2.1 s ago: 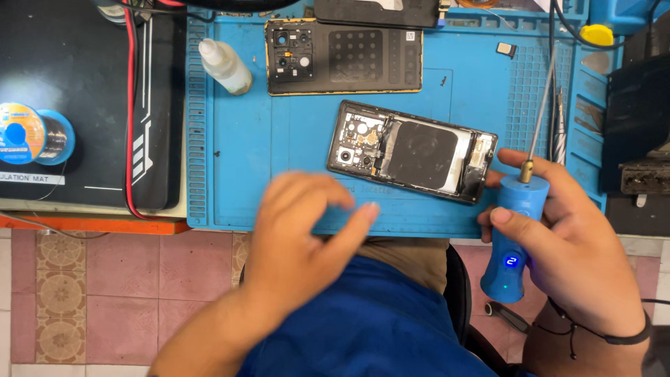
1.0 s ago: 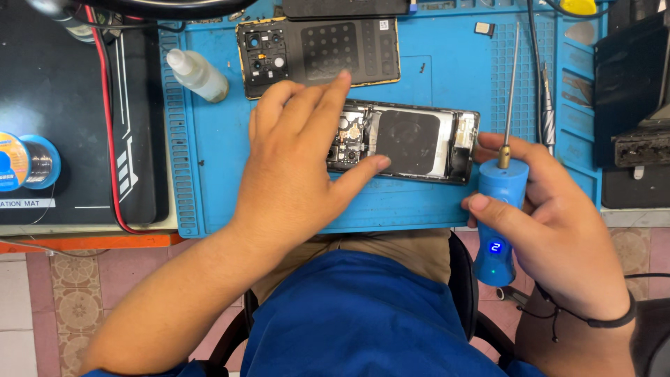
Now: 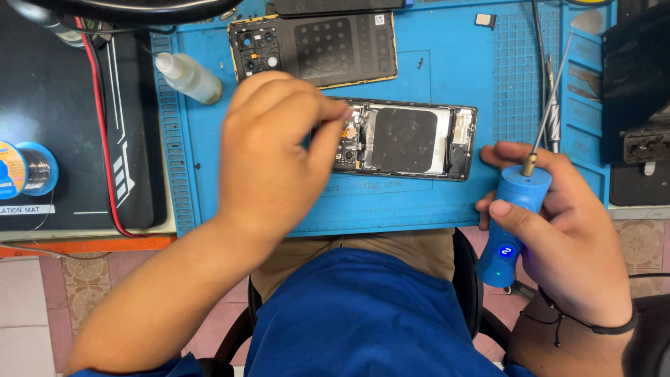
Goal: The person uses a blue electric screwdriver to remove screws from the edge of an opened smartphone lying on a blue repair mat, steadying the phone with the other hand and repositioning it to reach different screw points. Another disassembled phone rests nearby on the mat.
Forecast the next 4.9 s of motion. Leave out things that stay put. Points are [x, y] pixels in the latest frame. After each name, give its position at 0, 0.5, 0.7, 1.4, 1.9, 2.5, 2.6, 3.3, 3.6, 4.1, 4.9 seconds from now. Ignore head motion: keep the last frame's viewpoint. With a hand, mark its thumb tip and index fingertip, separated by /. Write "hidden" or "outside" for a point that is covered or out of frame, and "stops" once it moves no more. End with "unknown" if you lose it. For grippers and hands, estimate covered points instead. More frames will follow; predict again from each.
blue electric screwdriver: [521, 195] [510, 221] [500, 212] [518, 207] [497, 227] [488, 228] [487, 227] [452, 246] [447, 244] [437, 246] [440, 248]
opened smartphone with exposed internals: [394, 139] [394, 139] [394, 139] [396, 125] [390, 127] [389, 126] [389, 126] [376, 128] stops
left hand: [344, 118]/[331, 124] [245, 174]/[222, 171] [353, 204]/[288, 131] [414, 178]/[308, 99] [412, 181]/[303, 103] [416, 176]/[307, 102] [416, 176]/[307, 102] [403, 184]/[296, 105] [405, 183]/[301, 101] [401, 188]/[302, 106] [410, 181]/[312, 101]
right hand: [498, 209]/[504, 153] [499, 252]/[492, 182] [497, 238]/[487, 166] [516, 223]/[522, 165] [491, 242]/[505, 182] [481, 245]/[498, 182] [480, 244]/[498, 183] [437, 264]/[468, 210] [435, 256]/[464, 207] [428, 261]/[456, 211] [426, 266]/[459, 212]

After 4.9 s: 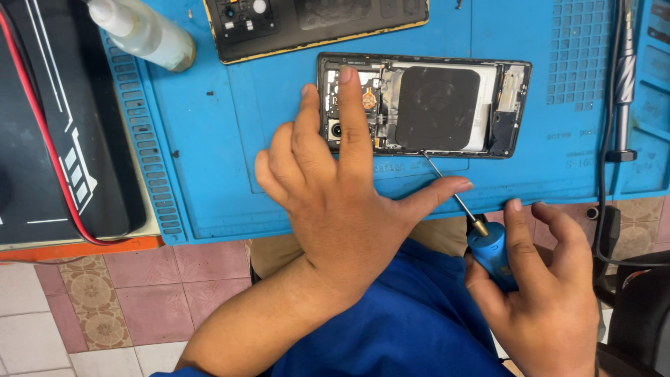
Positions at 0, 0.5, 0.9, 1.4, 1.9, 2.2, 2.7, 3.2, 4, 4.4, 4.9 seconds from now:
blue electric screwdriver: [489, 244] [479, 246] [511, 256] [594, 210] [615, 199] [630, 190] [632, 191] [606, 184] [614, 179] [618, 176] [600, 175]
left hand: [470, 178]/[348, 81] [465, 179]/[347, 83] [468, 194]/[345, 89] [455, 183]/[340, 89] [452, 177]/[340, 87] stops
right hand: [470, 262]/[515, 204] [466, 266]/[503, 208] [497, 288]/[527, 217] [596, 238]/[597, 171] [620, 227]/[617, 160] [629, 220]/[613, 167] [637, 230]/[603, 198] [604, 215]/[595, 141] [596, 201]/[585, 131] [592, 199]/[584, 126] [593, 205]/[579, 132]

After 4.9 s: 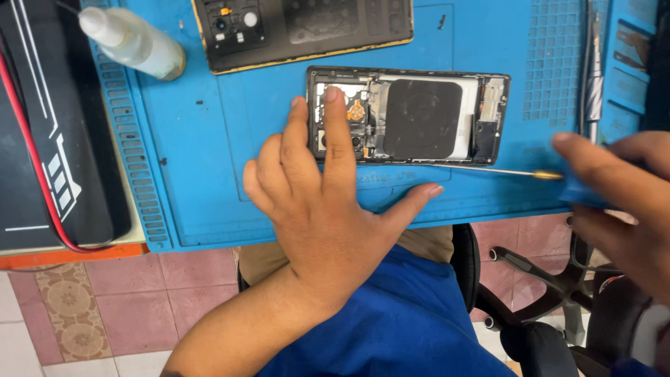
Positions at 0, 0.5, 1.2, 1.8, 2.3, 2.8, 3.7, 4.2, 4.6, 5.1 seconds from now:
blue electric screwdriver: [575, 186] [541, 186] [542, 189] [512, 181] [509, 199] [494, 188] [490, 189] stops
left hand: [436, 185]/[332, 101] [436, 186]/[332, 100] [437, 177]/[327, 93] [434, 172]/[289, 94] [444, 179]/[295, 90] [436, 173]/[294, 92] [414, 172]/[301, 91] [405, 175]/[306, 95] [355, 170]/[282, 64] [343, 168]/[294, 48]
right hand: [569, 214]/[555, 147] [559, 212]/[534, 148] [550, 207]/[527, 142] [521, 193]/[496, 134] [498, 213]/[501, 148] [497, 208]/[491, 140] [497, 214]/[487, 145] [496, 213]/[483, 143] [496, 209]/[486, 140] [499, 203]/[487, 137]

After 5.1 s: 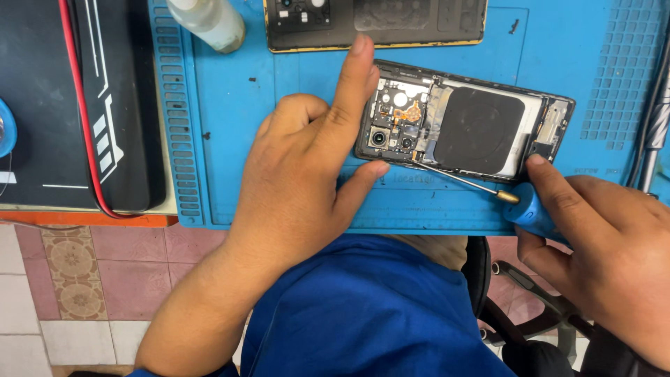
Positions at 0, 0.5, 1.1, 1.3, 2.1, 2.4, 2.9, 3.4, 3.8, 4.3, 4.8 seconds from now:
blue electric screwdriver: [527, 208] [525, 211] [496, 270] [474, 276] [493, 268] [503, 273] [490, 271] [489, 270] [488, 267] stops
left hand: [383, 174]/[364, 49] [387, 175]/[343, 39] [374, 178]/[325, 52] [374, 177]/[321, 50] [376, 177]/[324, 47] stops
right hand: [533, 229]/[534, 161] [529, 238]/[531, 166] [469, 289]/[512, 251] [456, 292]/[497, 258] [467, 276]/[512, 257] [477, 281]/[521, 258] [469, 280]/[512, 250] [470, 279]/[509, 249] [468, 280]/[507, 240] stops

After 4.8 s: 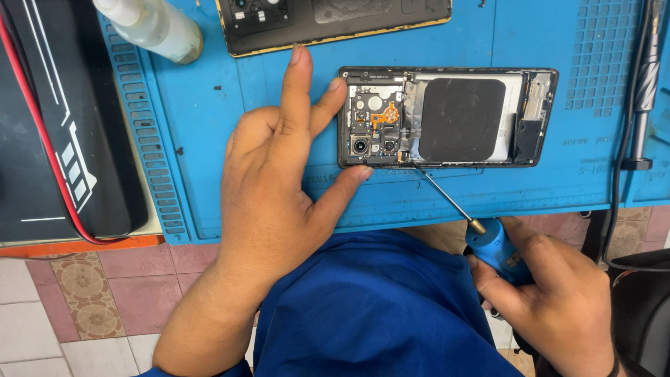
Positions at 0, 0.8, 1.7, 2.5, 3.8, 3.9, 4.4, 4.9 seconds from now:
blue electric screwdriver: [489, 243] [486, 240] [481, 240] [473, 239] [465, 236] [465, 235] [460, 237] [442, 241]
right hand: [470, 262]/[504, 220] [468, 258]/[504, 219] [466, 256]/[499, 217] [456, 255]/[490, 220] [448, 250]/[485, 217] [447, 250]/[485, 216] [442, 250]/[477, 221] [425, 256]/[460, 226]

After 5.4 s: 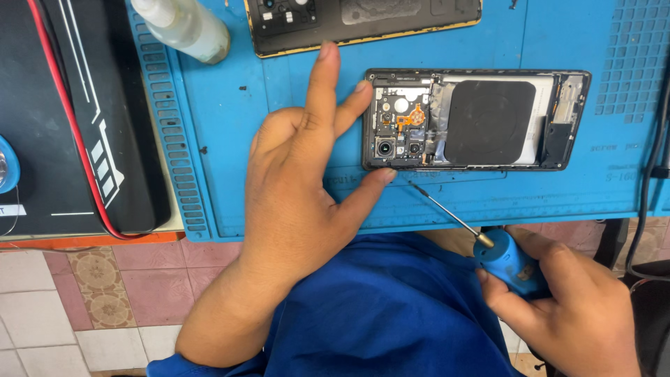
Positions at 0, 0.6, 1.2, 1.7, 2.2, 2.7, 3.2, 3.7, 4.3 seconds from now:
blue electric screwdriver: [500, 254] [469, 326] [437, 323] [441, 321] [490, 294] [536, 293] [565, 271] [644, 211] [642, 198]
opened smartphone with exposed internals: [475, 119] [479, 105] [479, 105] [479, 105] [479, 105] [479, 105] [471, 109] [464, 111] [465, 109]
left hand: [388, 176]/[322, 48] [390, 340]/[378, 331] [355, 360]/[346, 363] [319, 333]/[316, 330] [179, 203]/[162, 191] [204, 169]/[198, 141] [442, 195]/[355, 50] [420, 177]/[336, 54] [406, 170]/[312, 43]
right hand: [485, 272]/[523, 238] [449, 349]/[444, 322] [434, 335]/[438, 321] [449, 328]/[448, 316] [471, 299]/[467, 291] [535, 309]/[508, 266] [553, 302]/[572, 236] [630, 229]/[656, 170] [634, 231]/[647, 155]

